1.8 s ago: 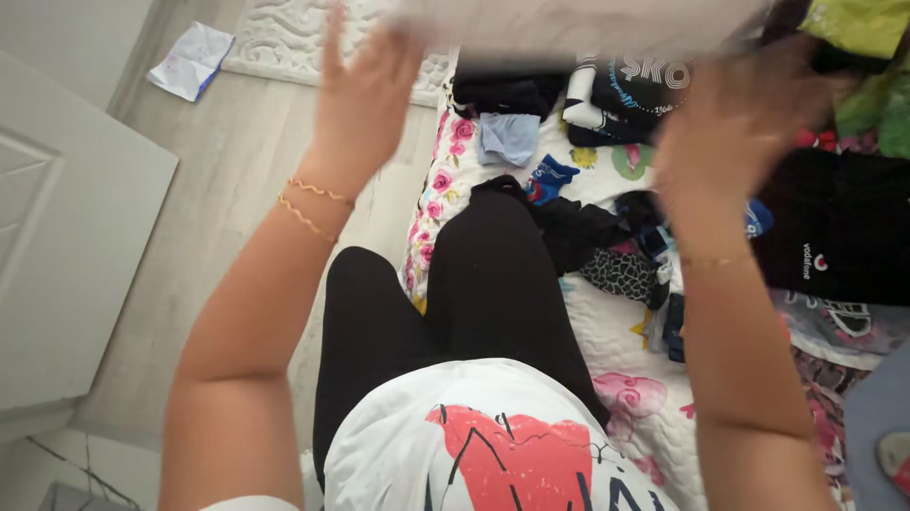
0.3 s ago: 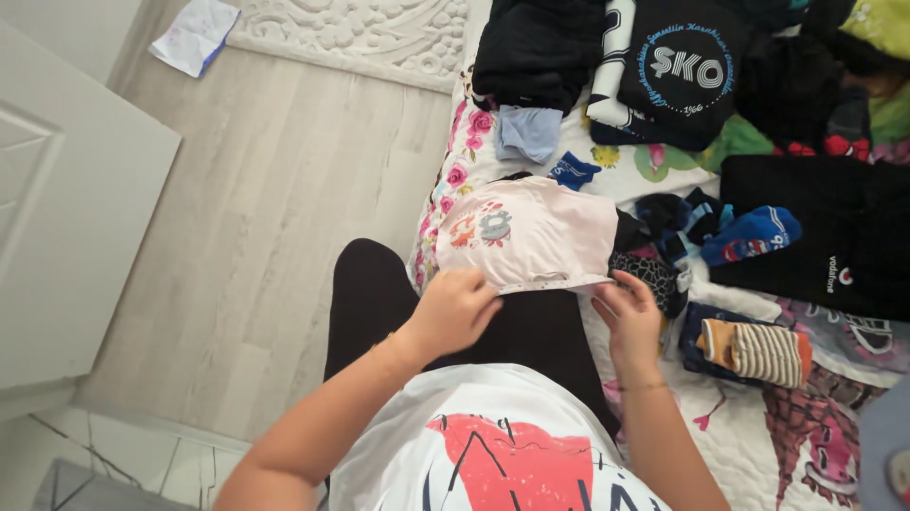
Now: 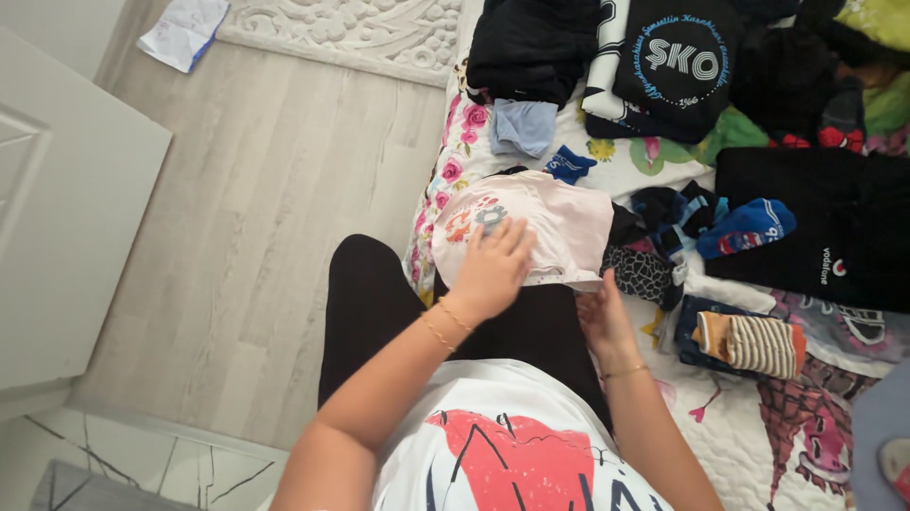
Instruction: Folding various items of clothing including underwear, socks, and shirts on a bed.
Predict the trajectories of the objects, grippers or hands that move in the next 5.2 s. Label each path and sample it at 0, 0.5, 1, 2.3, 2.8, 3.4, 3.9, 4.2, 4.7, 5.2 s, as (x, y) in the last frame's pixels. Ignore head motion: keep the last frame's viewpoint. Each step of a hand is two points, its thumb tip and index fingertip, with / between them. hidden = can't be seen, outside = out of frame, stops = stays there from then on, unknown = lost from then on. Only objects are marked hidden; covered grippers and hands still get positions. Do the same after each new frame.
pale pink underwear: (529, 230) (492, 211) (474, 236) (515, 230) (501, 249) (504, 255) (508, 255) (502, 259) (521, 144) (516, 121)
blue cartoon sock: (569, 166) (569, 166) (569, 166) (569, 166) (569, 166) (569, 166) (569, 166) (569, 166) (569, 166) (567, 135)
left hand: (529, 264)/(531, 234) (532, 311)/(529, 263) (428, 281)/(437, 263) (464, 218)/(449, 207) (468, 226)/(451, 224) (517, 280)/(519, 241) (497, 274)/(476, 227) (475, 262)/(447, 243) (484, 135)/(470, 125) (504, 191)/(489, 192)
right hand: (607, 274)/(581, 286) (488, 257)/(487, 232) (458, 305)/(448, 276) (580, 214)/(586, 207) (549, 222)/(557, 227) (483, 263)/(479, 232) (522, 262)/(540, 225) (537, 268)/(541, 247) (554, 157)/(559, 148) (543, 209)/(555, 181)

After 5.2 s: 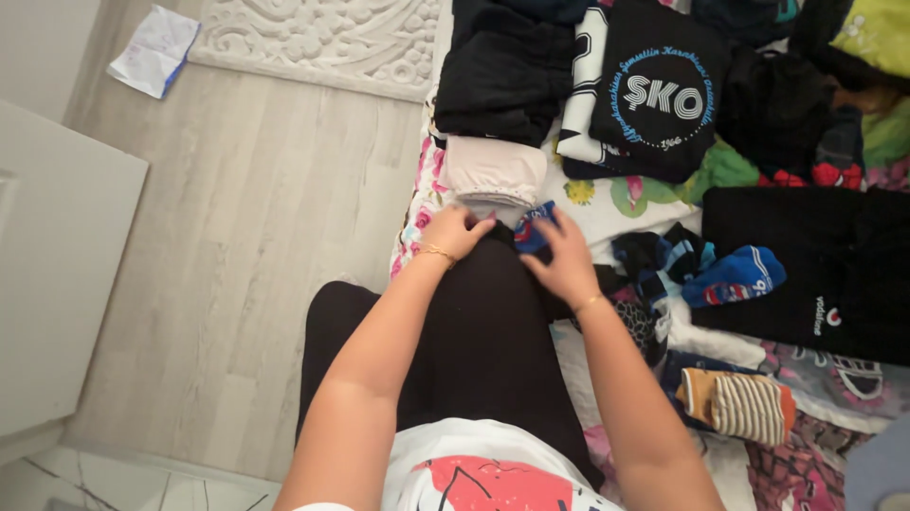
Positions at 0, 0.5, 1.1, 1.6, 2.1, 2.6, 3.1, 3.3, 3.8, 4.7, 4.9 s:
large black underwear: (519, 250) (563, 257) (585, 310) (604, 341) (627, 287) (508, 181) (540, 209) (529, 202) (536, 304) (509, 245) (558, 265)
blue cartoon sock: (535, 227) (570, 231) stops
left hand: (490, 225)/(475, 224) (519, 192)/(516, 197) (647, 246)/(649, 236) (452, 206)/(415, 209) (398, 229)/(374, 191) (215, 67)/(242, 55) (276, 91)/(351, 89) (250, 81)/(331, 66) (355, 350)/(393, 341) (412, 265)/(389, 251) (385, 277)/(408, 246)
right hand: (530, 251)/(541, 221) (609, 243)/(617, 244) (703, 265)/(728, 234) (720, 302)/(691, 272) (837, 276)/outside (789, 198)/(828, 216) (813, 243)/(786, 218) (818, 262)/(795, 252) (624, 308)/(637, 294) (739, 313)/(750, 308) (750, 298)/(771, 293)

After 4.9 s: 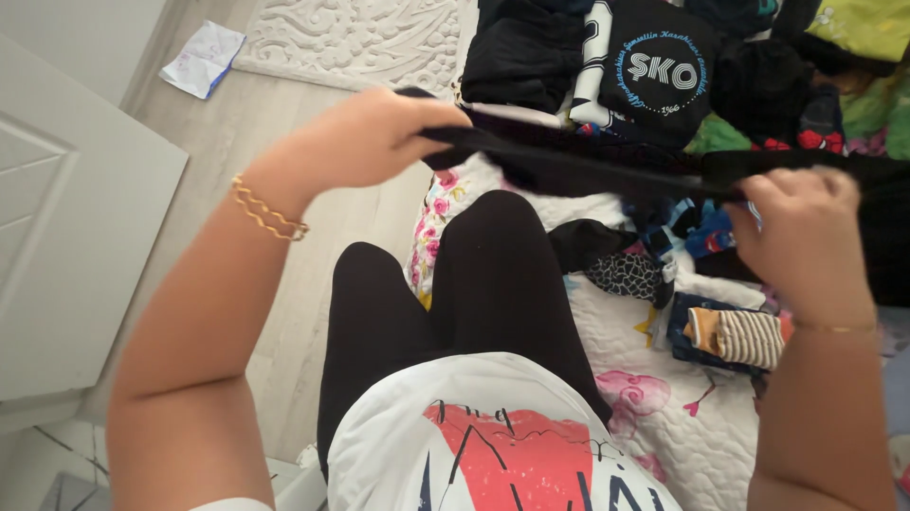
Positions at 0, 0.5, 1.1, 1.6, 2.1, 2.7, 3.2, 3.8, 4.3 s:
large black underwear: (576, 159) (576, 153) (568, 166) (507, 250) (506, 260) (501, 272) (502, 259) (522, 265) (516, 267)
left hand: (446, 147)/(463, 126) (366, 94)/(372, 107) (352, 120)/(318, 105) (431, 224)/(423, 178) (534, 294)/(545, 255) (539, 338)/(552, 296) (512, 273)/(513, 285) (520, 259)/(520, 229) (551, 298)/(561, 270)
right hand: (729, 210)/(745, 203) (761, 179)/(779, 174) (808, 159)/(822, 163) (582, 211)/(591, 188) (534, 331)/(555, 286) (557, 356)/(548, 354) (546, 262)/(543, 253) (578, 235)/(590, 244) (586, 244)/(575, 242)

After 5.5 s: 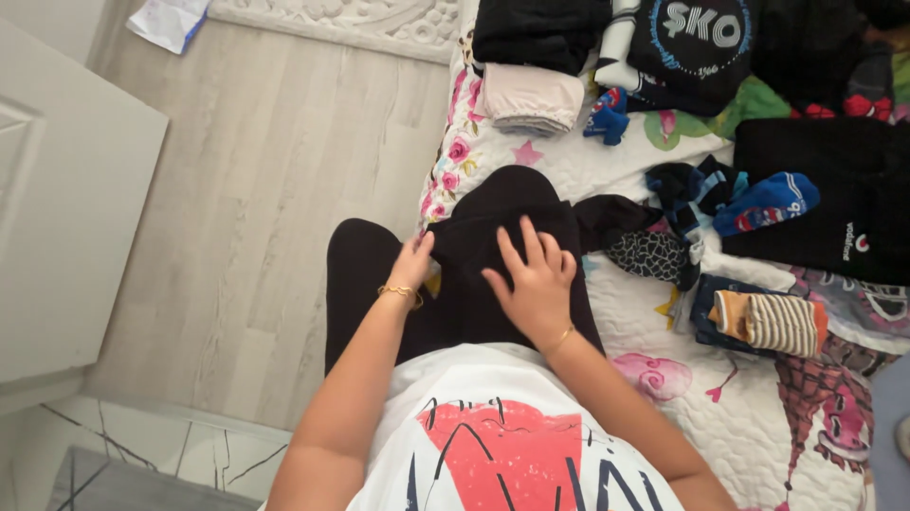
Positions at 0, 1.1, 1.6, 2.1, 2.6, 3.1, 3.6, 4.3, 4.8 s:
large black underwear: (500, 244) (517, 218) (523, 218) (512, 214) (518, 220) (544, 202) (683, 124) (795, 29) (814, 6)
black underwear with white tag: (611, 220) (611, 220) (611, 220) (611, 220) (611, 220) (611, 220) (611, 220) (632, 194) (619, 171)
left hand: (429, 233)/(422, 231) (572, 229)/(562, 202) (532, 254)/(552, 218) (533, 262)/(534, 233) (508, 248)/(483, 194) (500, 199)/(487, 193) (588, 153)/(582, 146) (608, 218)/(604, 205) (586, 180)/(586, 180)
right hand: (489, 272)/(502, 231) (482, 284)/(482, 261) (530, 263)/(529, 246) (497, 206)/(505, 166) (541, 214)/(558, 186) (551, 216)/(559, 197) (696, 152)/(675, 146) (736, 106)/(760, 58) (626, 237)/(640, 208)

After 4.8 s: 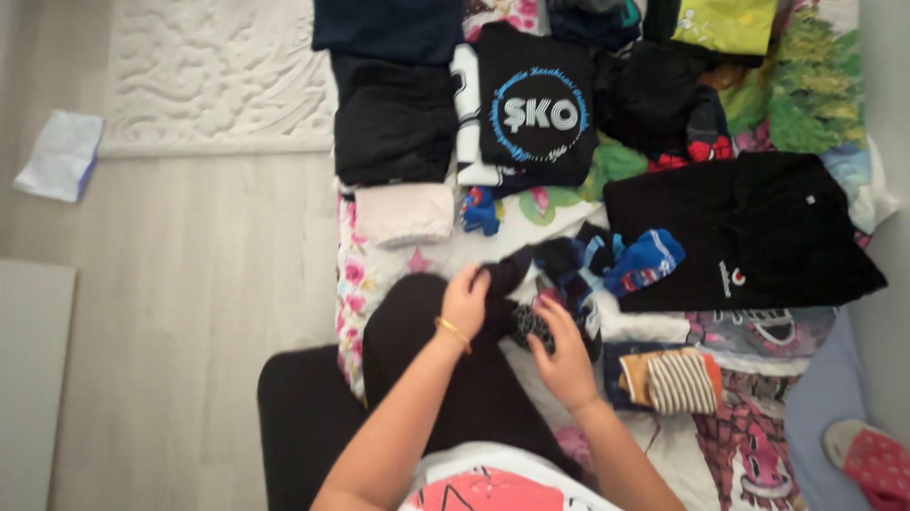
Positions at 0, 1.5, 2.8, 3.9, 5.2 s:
black underwear with white tag: (505, 277) (437, 361) (329, 395) (369, 348) (410, 393)
left hand: (486, 273)/(487, 271) (374, 315)/(368, 293) (312, 368)/(340, 303) (115, 322)/(134, 296) (268, 423)/(284, 411)
right hand: (530, 334)/(535, 305) (546, 287)/(517, 260) (399, 399)/(375, 329) (589, 254)/(583, 187) (546, 377)/(533, 362)

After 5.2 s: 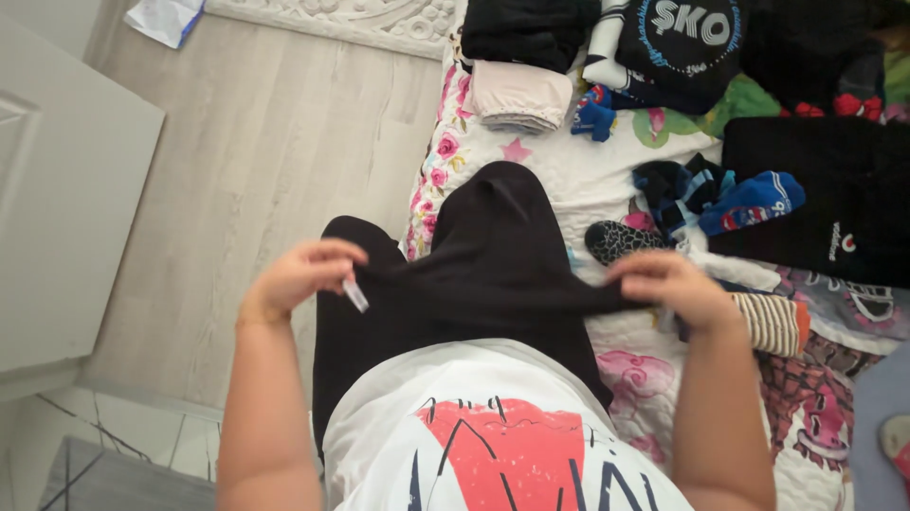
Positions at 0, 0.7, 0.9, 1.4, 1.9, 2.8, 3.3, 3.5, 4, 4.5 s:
black underwear with white tag: (491, 270) (492, 211) (495, 217) (516, 197) (531, 210) (570, 188) (742, 68) (792, 24) (790, 40) (790, 40)
blue cartoon sock: (754, 203) (754, 203) (754, 203) (754, 203) (754, 203) (754, 203) (754, 203) (754, 203) (754, 203) (736, 187)
left hand: (349, 266)/(363, 262) (385, 161)/(396, 166) (461, 167)/(449, 150) (549, 215)/(548, 198) (506, 178)/(537, 181) (564, 169)/(561, 161) (568, 160)/(572, 162) (555, 177)/(559, 182) (597, 146)/(585, 115) (586, 146)/(583, 136)
right hand: (621, 294)/(609, 280) (596, 201)/(592, 189) (574, 206)/(580, 188) (532, 229)/(534, 197) (553, 199)/(545, 179) (585, 188)/(580, 174) (755, 68)/(748, 50) (807, 27)/(804, 10) (762, 119)/(760, 118) (732, 208)/(775, 185)

